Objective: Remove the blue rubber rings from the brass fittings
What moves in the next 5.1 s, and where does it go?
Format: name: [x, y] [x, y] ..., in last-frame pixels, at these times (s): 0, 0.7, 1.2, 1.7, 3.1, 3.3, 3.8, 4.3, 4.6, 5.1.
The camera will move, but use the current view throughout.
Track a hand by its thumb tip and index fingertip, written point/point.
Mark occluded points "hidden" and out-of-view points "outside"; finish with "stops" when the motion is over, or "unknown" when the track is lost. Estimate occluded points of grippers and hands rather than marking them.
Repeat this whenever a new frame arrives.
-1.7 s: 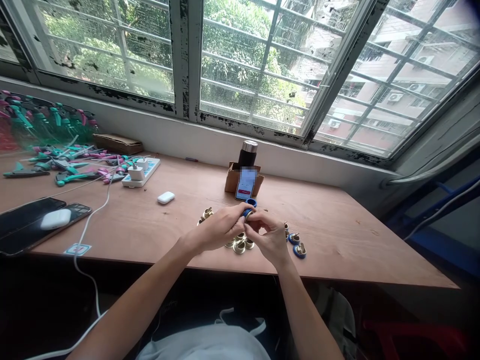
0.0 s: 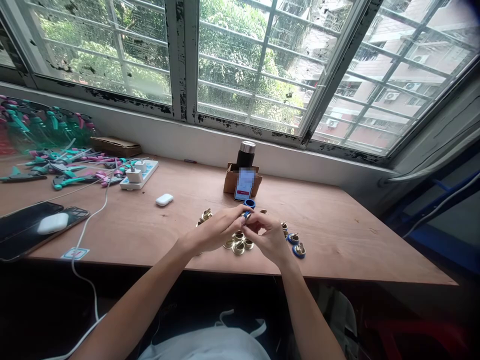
left hand: [246, 218]/[257, 215] [247, 223]/[255, 211] [247, 222]/[259, 210] [248, 219]/[254, 218] [245, 223]/[261, 208] [247, 221]/[263, 207] [248, 216]/[258, 206] [242, 213]/[254, 207] [245, 209]/[251, 208] [249, 222]/[253, 214]
right hand: [241, 226]/[245, 231] [245, 218]/[244, 225] [247, 219]/[250, 228] [244, 226]/[245, 232] [249, 219]/[244, 222] [249, 218]/[246, 220] [247, 220]/[246, 218] [243, 223]/[243, 222] [242, 223]/[242, 222] [247, 221]/[251, 224]

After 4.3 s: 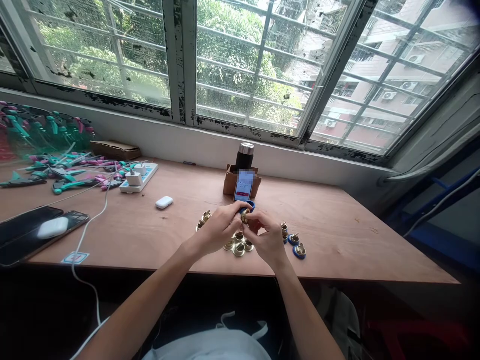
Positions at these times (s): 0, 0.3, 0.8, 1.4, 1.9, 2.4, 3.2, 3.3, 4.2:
brass fitting: [245, 217] [245, 215] [246, 215] [242, 226] [236, 231] [221, 248] stops
blue rubber ring: [244, 211] [243, 212] [242, 215] [237, 212] [229, 199] [225, 197] [225, 197] [226, 197] [243, 211]
left hand: [242, 215]/[254, 208] [244, 211]/[251, 210] [249, 224]/[252, 216] [248, 220]/[252, 207] [239, 206]/[237, 189] [236, 202]/[233, 189] [237, 203]/[234, 190] [238, 204]/[233, 187] [243, 222]/[244, 197]
right hand: [242, 224]/[242, 224] [241, 224]/[242, 224] [246, 222]/[251, 226] [238, 234]/[239, 214] [234, 239]/[234, 228] [221, 254]/[217, 247] [218, 252]/[216, 247] [218, 252]/[216, 246] [247, 218]/[242, 216]

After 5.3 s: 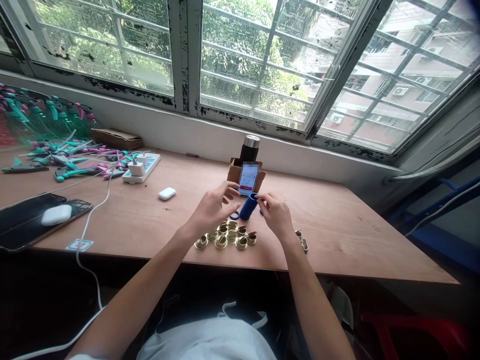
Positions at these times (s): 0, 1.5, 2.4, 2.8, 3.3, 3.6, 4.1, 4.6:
brass fitting: hidden [293, 212] [290, 198] [260, 206] [261, 204] [259, 207] hidden hidden
blue rubber ring: hidden [295, 215] [289, 200] [257, 208] [257, 205] [256, 206] [254, 213] [253, 212]
left hand: [243, 204]/[243, 188] [239, 195]/[238, 188] [244, 199]/[244, 196] [254, 209]/[261, 211] [259, 211]/[267, 203] [256, 210]/[267, 199] [252, 225]/[262, 207] [248, 222]/[261, 207]
right hand: [259, 200]/[254, 199] [296, 213]/[295, 211] [285, 201]/[287, 192] [258, 215]/[261, 212] [254, 216]/[256, 217] [254, 220]/[252, 215] [252, 220]/[251, 226] [250, 218]/[247, 221]

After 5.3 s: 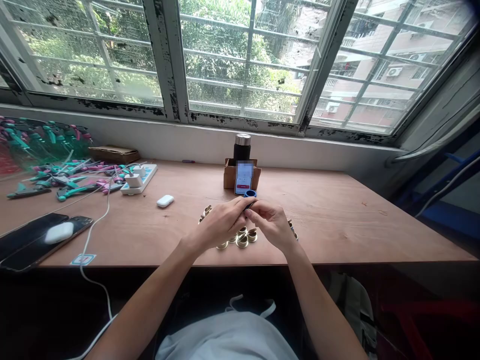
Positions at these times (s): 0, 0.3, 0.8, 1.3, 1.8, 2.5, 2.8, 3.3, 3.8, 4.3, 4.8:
brass fitting: hidden [246, 206] [245, 208] [245, 211] hidden hidden hidden hidden [238, 212] [242, 207] [244, 208]
blue rubber ring: [247, 207] [250, 206] [246, 207] [243, 209] [245, 207] [246, 206] [246, 209] [245, 210] [236, 209] [238, 205] [242, 205]
left hand: [245, 216]/[259, 202] [247, 217]/[259, 198] [246, 212]/[255, 205] [240, 218]/[252, 210] [244, 215]/[253, 202] [244, 217]/[256, 205] [246, 223]/[255, 205] [248, 214]/[256, 211] [233, 220]/[242, 216] [240, 213]/[250, 204] [240, 217]/[253, 203]
right hand: [246, 212]/[247, 219] [249, 212]/[246, 218] [243, 218]/[242, 223] [241, 221]/[240, 224] [249, 211]/[243, 216] [243, 213]/[247, 220] [244, 220]/[247, 225] [241, 224]/[245, 227] [234, 221]/[237, 229] [237, 220]/[237, 217] [241, 212]/[241, 216]

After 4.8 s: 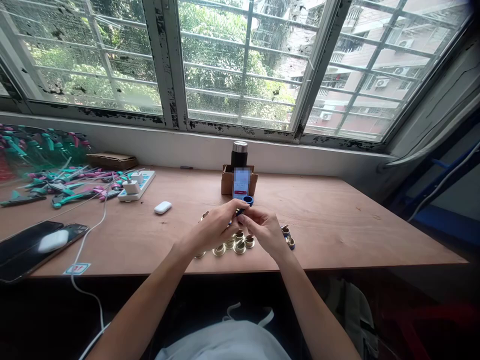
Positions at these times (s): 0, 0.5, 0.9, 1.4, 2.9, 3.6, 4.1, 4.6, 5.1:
brass fitting: [241, 214] [243, 215] [240, 215] hidden [242, 210] [248, 204] [234, 211] [236, 219] [205, 252]
blue rubber ring: [239, 211] [239, 210] [238, 211] [239, 215] hidden [238, 201] [236, 200] [237, 202] [207, 187]
left hand: [237, 222]/[250, 209] [241, 213]/[251, 204] [238, 215]/[251, 204] [239, 220]/[258, 205] [239, 215]/[252, 203] [241, 206]/[247, 194] [236, 197]/[247, 198] [242, 206]/[246, 198] [213, 187]/[214, 180]
right hand: [239, 218]/[239, 221] [236, 220]/[235, 219] [235, 222]/[235, 219] [239, 215]/[237, 218] [240, 213]/[242, 226] [246, 210]/[243, 216] [237, 217]/[235, 221] [230, 222]/[233, 214] [202, 260]/[204, 248]

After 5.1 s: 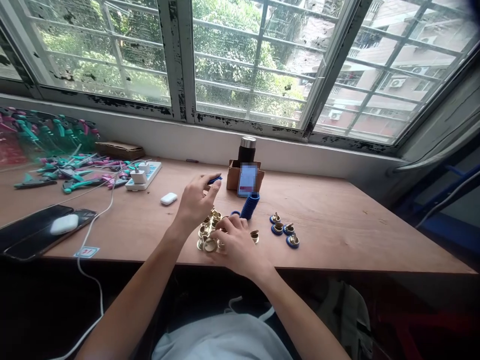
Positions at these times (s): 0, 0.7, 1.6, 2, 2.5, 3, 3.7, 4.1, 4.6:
blue rubber ring: [215, 180] [213, 181] [237, 210] [241, 206] [262, 193] [254, 191] stops
left hand: [221, 180]/[222, 174] [221, 179]/[223, 174] [243, 217]/[246, 194] [245, 214]/[247, 194] [243, 208]/[241, 191] [242, 205]/[239, 190] [241, 201]/[239, 191] [242, 199]/[240, 192] [245, 199]/[243, 195]
right hand: [207, 252]/[209, 240] [212, 252]/[212, 243] [248, 214]/[242, 210] [248, 214]/[243, 214] [264, 200]/[262, 199] [257, 197]/[257, 195] [258, 196]/[257, 195] [280, 208]/[278, 203] [275, 232]/[280, 230]

